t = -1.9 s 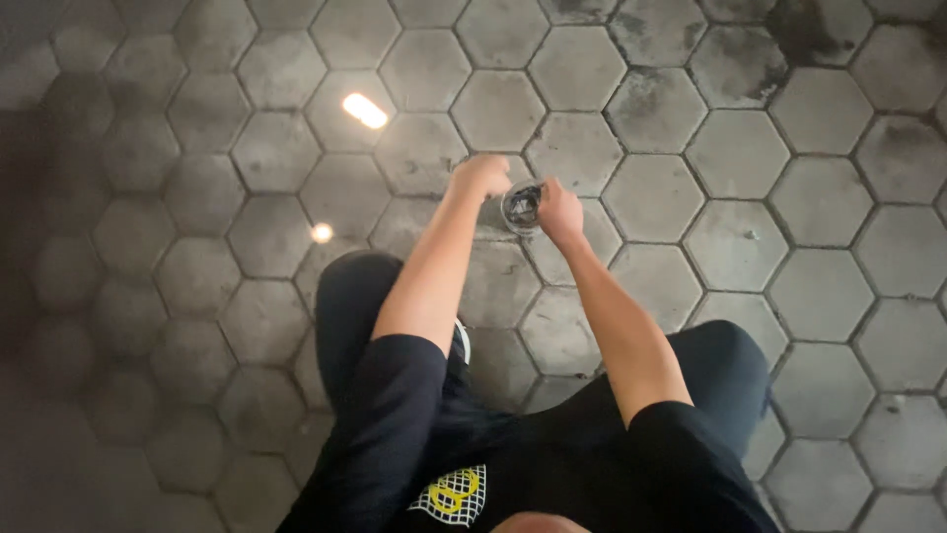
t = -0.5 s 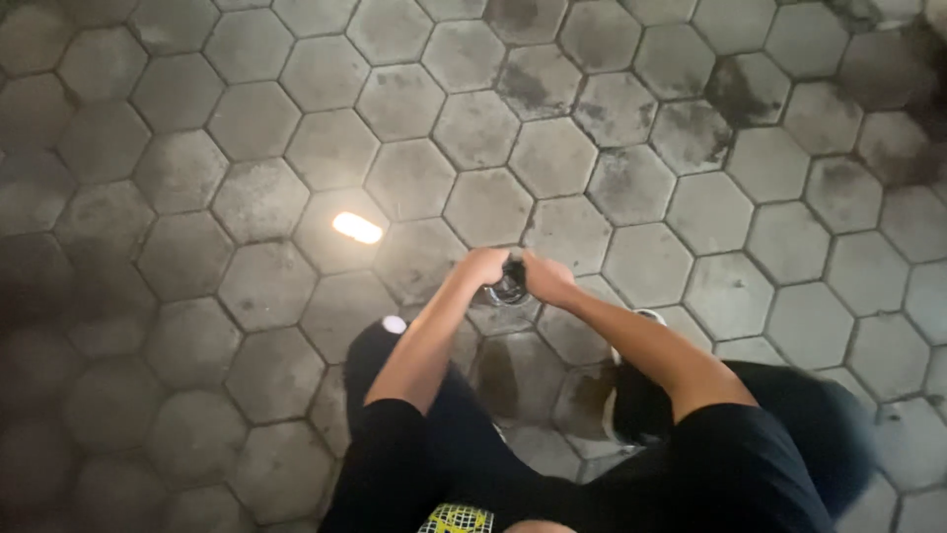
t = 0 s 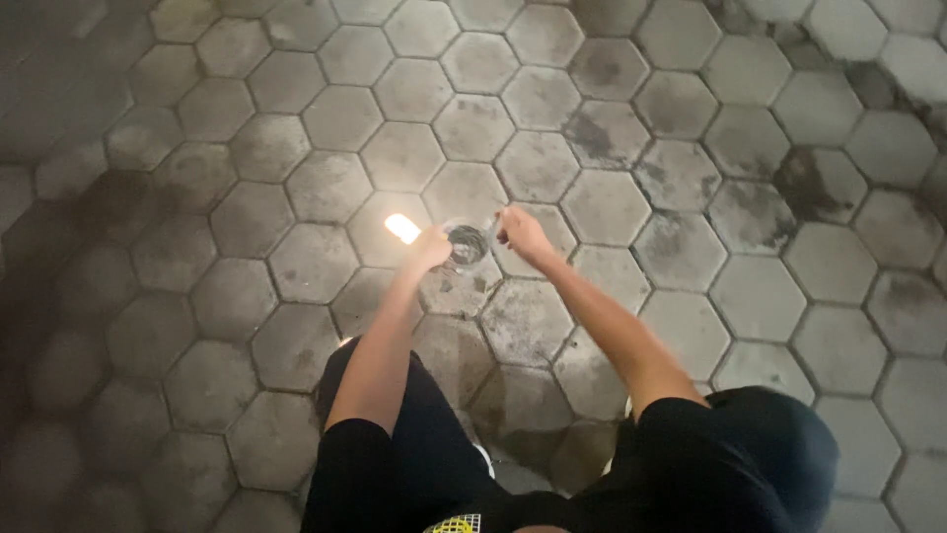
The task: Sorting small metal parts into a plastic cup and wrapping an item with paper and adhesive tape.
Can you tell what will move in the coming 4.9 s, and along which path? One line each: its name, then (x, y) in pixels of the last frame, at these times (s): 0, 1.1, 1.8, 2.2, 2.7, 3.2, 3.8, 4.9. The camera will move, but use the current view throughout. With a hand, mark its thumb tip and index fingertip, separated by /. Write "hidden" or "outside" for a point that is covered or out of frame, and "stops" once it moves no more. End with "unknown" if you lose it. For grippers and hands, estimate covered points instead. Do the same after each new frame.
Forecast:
clear plastic cup with metal parts: (465, 247) (451, 239) (449, 241) (448, 242) (450, 238) (416, 246) (416, 234) (457, 225)
small dark metal part: hidden hidden hidden (497, 291) (480, 236) hidden hidden hidden
left hand: (449, 247)/(450, 243) (441, 246)/(431, 233) (438, 248)/(431, 232) (434, 251)/(425, 233) (437, 248)/(429, 232) (404, 260)/(398, 251) (409, 246)/(391, 227) (422, 221)/(424, 224)
right hand: (497, 227)/(494, 229) (505, 263)/(505, 261) (495, 238)/(496, 231) (504, 298)/(503, 295) (481, 218)/(481, 217) (481, 227)/(484, 229) (464, 227)/(464, 229) (473, 220)/(478, 219)

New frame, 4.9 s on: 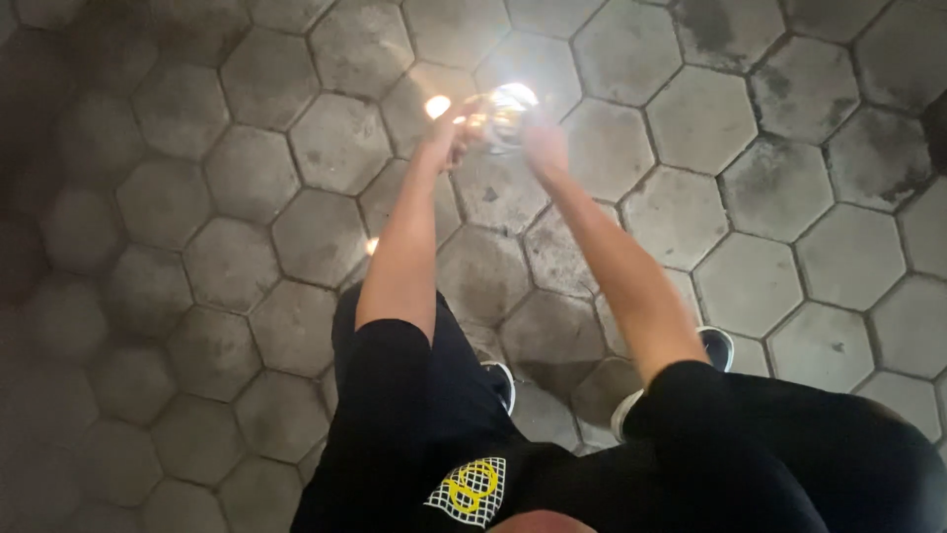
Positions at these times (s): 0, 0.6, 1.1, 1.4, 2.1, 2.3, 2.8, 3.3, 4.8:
clear plastic cup with metal parts: (505, 121) (560, 144) (563, 144) (559, 142) (503, 148) (402, 152) (354, 172) stops
left hand: (463, 111)/(464, 115) (440, 168)/(419, 137) (433, 156)/(433, 153) (505, 105)/(499, 101) (491, 143)/(476, 139) (385, 154)/(395, 146) (334, 174)/(313, 153) (325, 184)/(302, 160) (329, 185)/(316, 155)
right hand: (527, 118)/(531, 118) (585, 139)/(588, 126) (588, 146)/(587, 129) (585, 144)/(584, 131) (530, 145)/(534, 137) (422, 143)/(419, 126) (373, 179)/(368, 159) (472, 131)/(459, 128) (443, 160)/(434, 148)

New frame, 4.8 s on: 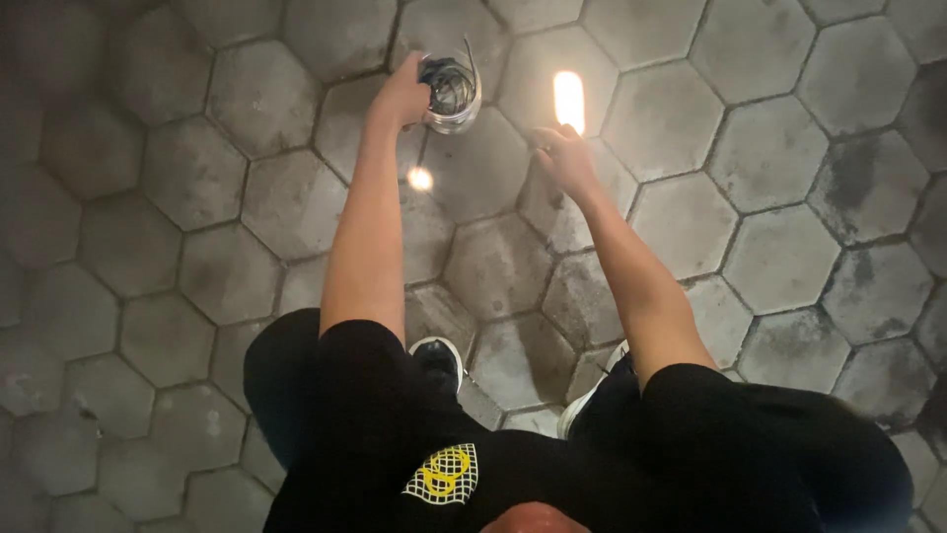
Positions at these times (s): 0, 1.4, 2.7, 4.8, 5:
clear plastic cup with metal parts: (447, 93) (526, 80) (558, 86) (808, 391) (792, 407)
left hand: (421, 94)/(425, 53) (502, 82)/(510, 49) (535, 83)/(540, 47) (802, 374)/(825, 353) (788, 392)/(816, 385)
right hand: (541, 143)/(540, 125) (559, 175)/(562, 170) (690, 159)/(684, 159) outside outside

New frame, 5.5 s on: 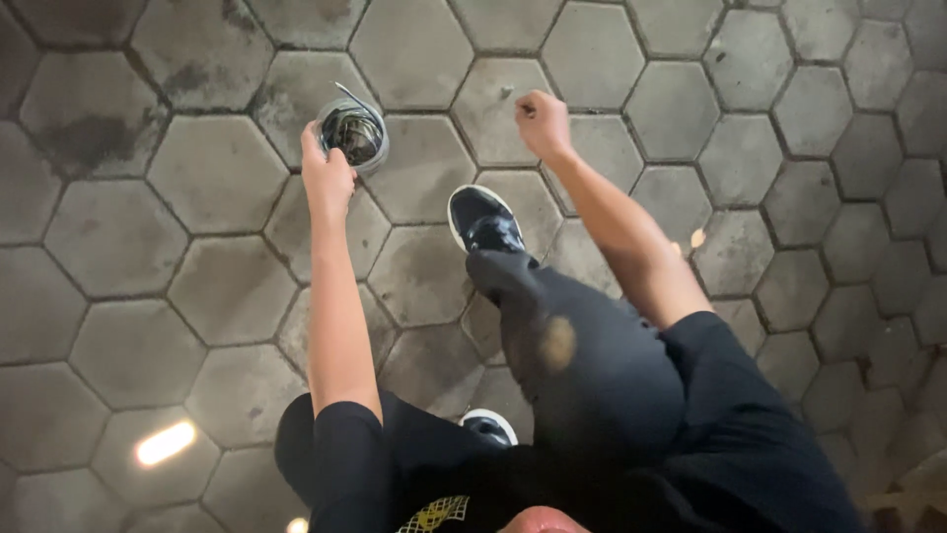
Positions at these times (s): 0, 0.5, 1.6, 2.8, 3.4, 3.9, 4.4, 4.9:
clear plastic cup with metal parts: (352, 135) (406, 93) (403, 86) (474, 90) (470, 100) (466, 132) stops
left hand: (334, 154)/(321, 117) (387, 105)/(375, 70) (383, 101)/(372, 66) (456, 98)/(448, 60) (453, 111)/(441, 75) (453, 141)/(440, 106) (450, 146)/(440, 112) (450, 149)/(442, 114)
right hand: (517, 109)/(520, 100) (504, 101)/(492, 88) (624, 86)/(625, 78) (522, 62)/(526, 56) (555, 104)/(559, 90) (612, 219)/(630, 197) (636, 197)/(652, 155) (712, 167)/(744, 110)

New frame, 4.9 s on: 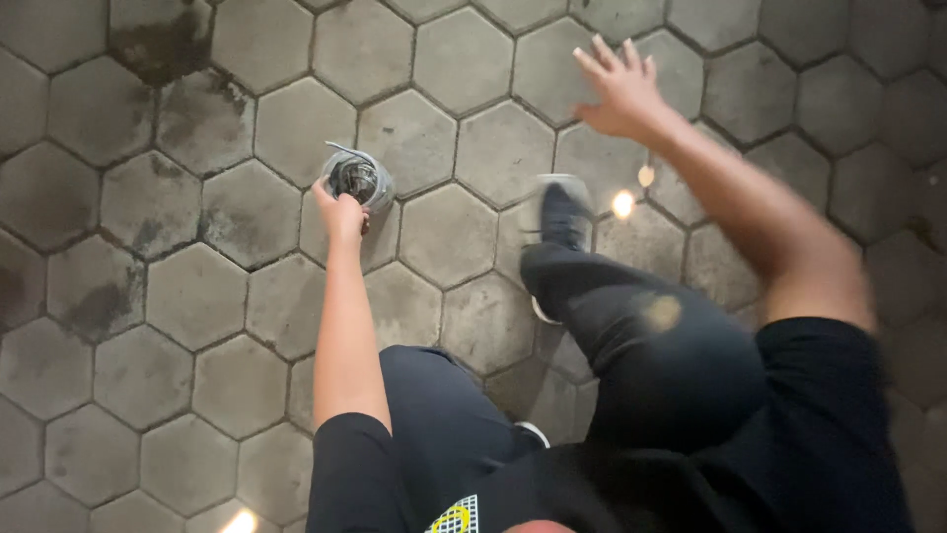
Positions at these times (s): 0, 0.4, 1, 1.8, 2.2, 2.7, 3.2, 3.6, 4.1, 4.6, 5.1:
clear plastic cup with metal parts: (357, 181) (354, 182) (361, 153) outside outside outside outside outside outside outside outside
left hand: (346, 198)/(329, 171) (344, 198)/(328, 172) (352, 168)/(330, 144) outside outside outside outside outside outside outside outside
right hand: (577, 109)/(577, 45) (594, 73)/(587, 9) (501, 28)/outside (536, 8)/outside outside outside outside outside outside outside outside

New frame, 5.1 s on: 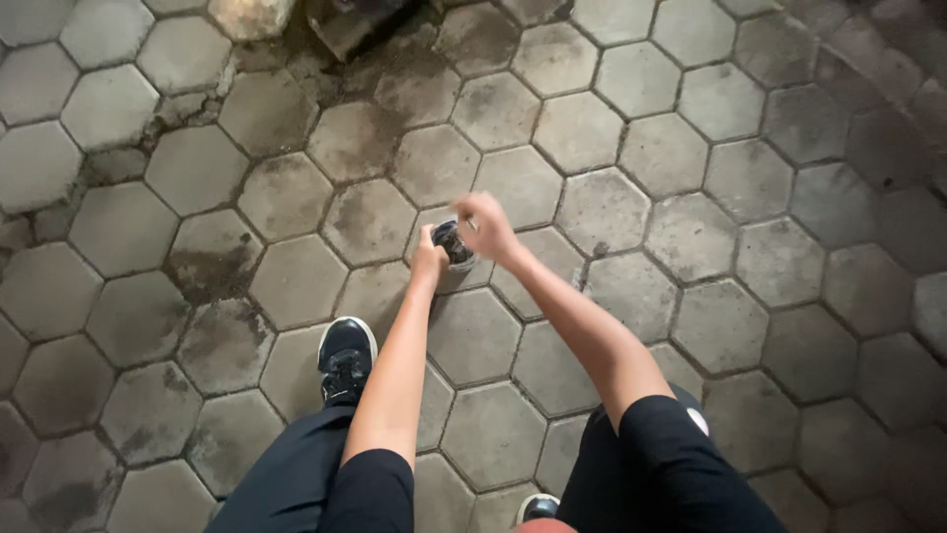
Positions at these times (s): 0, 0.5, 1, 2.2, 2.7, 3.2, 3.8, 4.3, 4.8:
clear plastic cup with metal parts: (453, 243) (433, 258) (258, 397) (203, 488) (195, 476) outside outside outside (115, 532)
left hand: (439, 246)/(432, 220) (418, 272)/(408, 248) (252, 421)/(228, 396) (174, 524)/(163, 509) (160, 503)/(165, 494) outside outside outside outside
right hand: (464, 220)/(454, 205) (445, 251)/(450, 233) (267, 370)/(259, 356) (235, 480)/(238, 452) (212, 472)/(220, 450) (110, 499)/(102, 495) (132, 444)/(119, 443) (95, 473)/(88, 470) outside

